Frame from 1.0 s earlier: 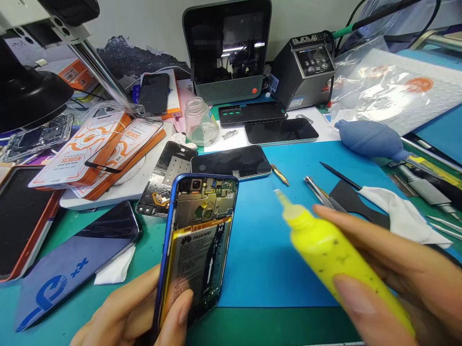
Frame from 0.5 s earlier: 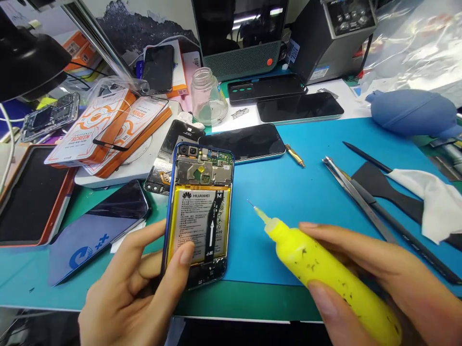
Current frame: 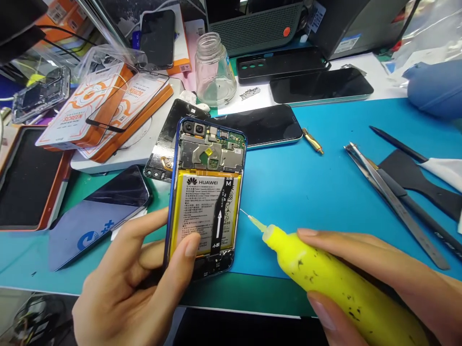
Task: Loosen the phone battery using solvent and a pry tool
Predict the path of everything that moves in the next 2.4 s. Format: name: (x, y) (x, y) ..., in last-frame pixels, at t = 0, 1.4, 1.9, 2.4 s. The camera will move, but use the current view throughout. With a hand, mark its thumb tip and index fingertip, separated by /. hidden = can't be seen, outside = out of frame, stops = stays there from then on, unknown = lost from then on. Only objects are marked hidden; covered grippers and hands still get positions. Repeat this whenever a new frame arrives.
yellow solvent bottle with needle tip: (339, 285) hidden outside outside
left hand: (202, 219)/(171, 210) (197, 238)/(168, 213) unknown

